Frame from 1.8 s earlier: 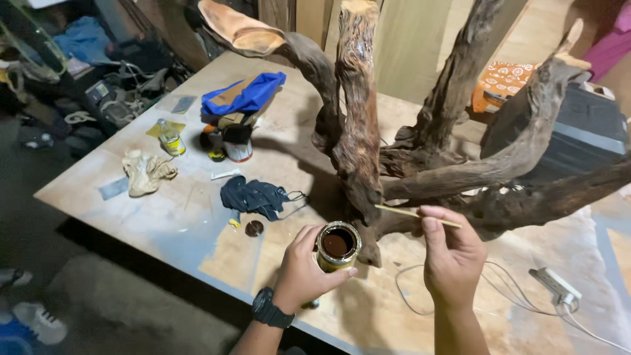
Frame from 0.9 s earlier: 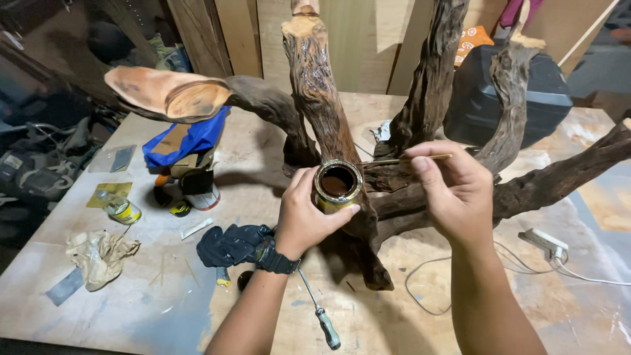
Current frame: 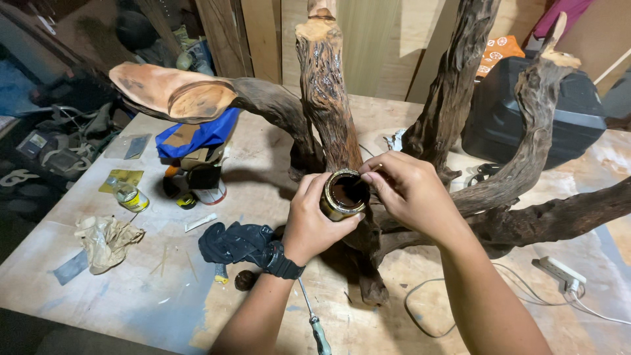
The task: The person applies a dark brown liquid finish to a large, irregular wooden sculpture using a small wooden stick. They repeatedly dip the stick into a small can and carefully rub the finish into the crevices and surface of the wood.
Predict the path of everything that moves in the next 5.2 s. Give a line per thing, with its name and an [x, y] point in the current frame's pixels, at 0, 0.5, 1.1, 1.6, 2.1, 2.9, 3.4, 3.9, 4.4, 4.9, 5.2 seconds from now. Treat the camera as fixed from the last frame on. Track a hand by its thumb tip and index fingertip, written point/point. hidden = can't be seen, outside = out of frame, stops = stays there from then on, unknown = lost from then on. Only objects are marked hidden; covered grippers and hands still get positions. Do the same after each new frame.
thin wooden stick: [370, 175] [378, 170] [387, 168] [388, 166] [386, 132] [373, 109] [376, 118] [374, 111] [370, 112] [375, 118] [375, 120]
right hand: [368, 174]/[364, 175] [384, 167]/[376, 165] [395, 163]/[396, 160] [394, 162]/[395, 159] [400, 131]/[393, 127] [383, 110]/[380, 104] [385, 119]/[382, 113] [384, 113]/[380, 107] [378, 115]/[374, 107] [381, 120]/[377, 113] [382, 122]/[379, 115]

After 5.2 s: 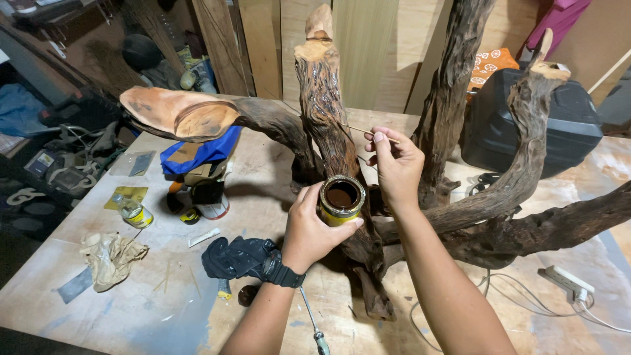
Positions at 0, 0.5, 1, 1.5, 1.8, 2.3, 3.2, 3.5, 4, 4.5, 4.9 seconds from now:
thin wooden stick: [372, 133] [374, 140] [371, 133] [375, 144] [375, 136] [378, 146] [374, 149] [374, 150] [398, 164] [365, 180] [363, 180]
right hand: [378, 135]/[375, 129] [380, 141]/[376, 137] [380, 135]/[376, 130] [384, 144]/[381, 140] [382, 138]/[378, 133] [386, 147]/[383, 141] [381, 152]/[376, 146] [381, 154]/[377, 147] [416, 159]/[427, 139] [372, 180]/[363, 166] [365, 177]/[358, 163]

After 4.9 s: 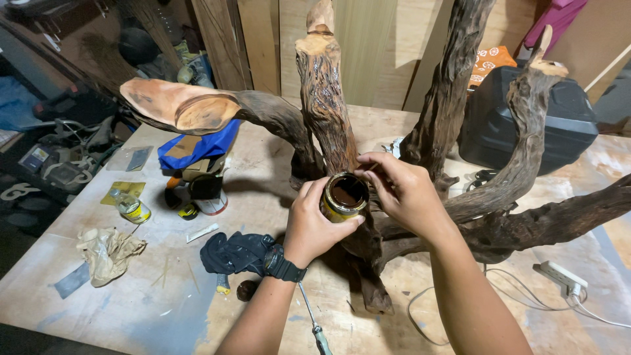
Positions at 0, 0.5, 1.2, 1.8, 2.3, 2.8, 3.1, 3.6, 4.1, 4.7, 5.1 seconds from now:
thin wooden stick: [365, 174] [377, 174] [390, 170] [390, 170] [386, 136] [376, 131] [375, 131] [375, 136] [374, 132] [372, 134] [374, 139]
right hand: [367, 171]/[360, 157] [385, 167]/[382, 160] [395, 169]/[404, 163] [397, 165]/[404, 163] [391, 135]/[398, 139] [379, 130]/[385, 133] [377, 130]/[383, 132] [376, 133]/[382, 136] [375, 134]/[381, 136] [371, 137]/[377, 138] [373, 143]/[379, 144]

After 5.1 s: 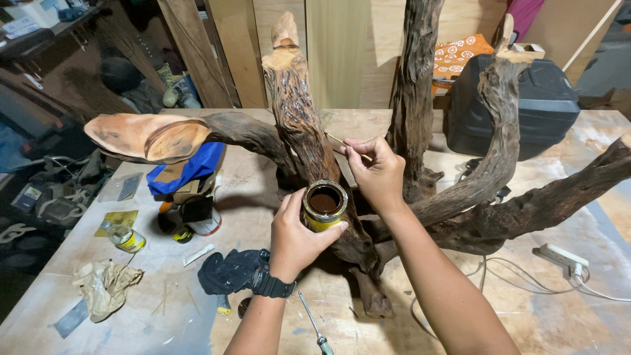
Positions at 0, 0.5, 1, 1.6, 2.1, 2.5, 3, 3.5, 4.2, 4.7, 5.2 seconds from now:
thin wooden stick: [348, 145] [347, 143] [349, 149] [348, 151] [347, 157] [384, 155] [338, 185] [336, 182] [358, 177] [367, 166] [366, 158]
right hand: [348, 148]/[354, 149] [346, 145]/[351, 147] [351, 150]/[356, 152] [352, 155]/[357, 157] [353, 160]/[356, 161] [385, 151]/[408, 117] [343, 184]/[333, 172] [343, 179]/[336, 162] [360, 177]/[361, 163] [368, 162]/[376, 151] [372, 151]/[374, 152]

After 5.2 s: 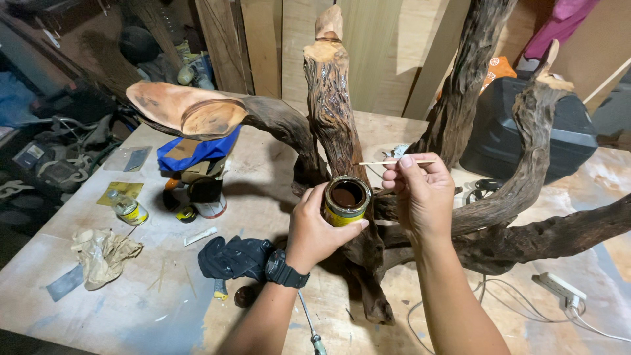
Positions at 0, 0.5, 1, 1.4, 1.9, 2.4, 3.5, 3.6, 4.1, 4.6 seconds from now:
small yellow can of wood finish: [346, 203] [346, 203] [347, 202] [346, 203] [331, 182] [330, 187] [336, 199] stops
thin wooden stick: [396, 163] [399, 162] [391, 166] [375, 180] [371, 128] [372, 77] [334, 75] [333, 75] [335, 77] [339, 80]
left hand: [360, 225]/[337, 187] [359, 225]/[335, 188] [355, 225]/[335, 188] [355, 226]/[335, 187] [344, 204]/[320, 167] [344, 208]/[320, 169] [345, 221]/[326, 183] stops
right hand: [404, 157]/[405, 158] [407, 156]/[409, 157] [389, 168]/[390, 159] [379, 179]/[376, 174] [381, 120]/[382, 118] [362, 72]/[359, 67] [341, 83]/[335, 74] stops

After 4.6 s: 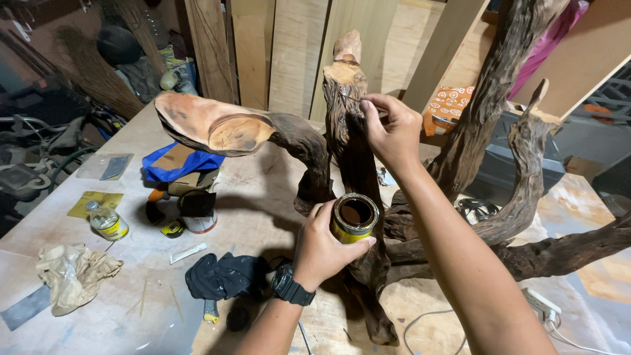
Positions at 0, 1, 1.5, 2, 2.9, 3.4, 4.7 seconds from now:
small yellow can of wood finish: [354, 219] [354, 219] [353, 220] [347, 225] [364, 248] [374, 249] [366, 243]
thin wooden stick: [362, 102] [360, 101] [357, 103] [388, 143] [459, 233] [456, 240] [417, 234]
left hand: [362, 242]/[344, 204] [363, 243]/[344, 204] [363, 244]/[343, 206] [365, 245]/[339, 206] [385, 268]/[361, 232] [385, 271]/[365, 227] [381, 265]/[358, 224]
right hand: [366, 102]/[361, 96] [363, 100]/[358, 97] [360, 102]/[356, 100] [382, 135]/[377, 131] [466, 243]/[461, 232] [454, 239]/[451, 237] [421, 235]/[418, 232]

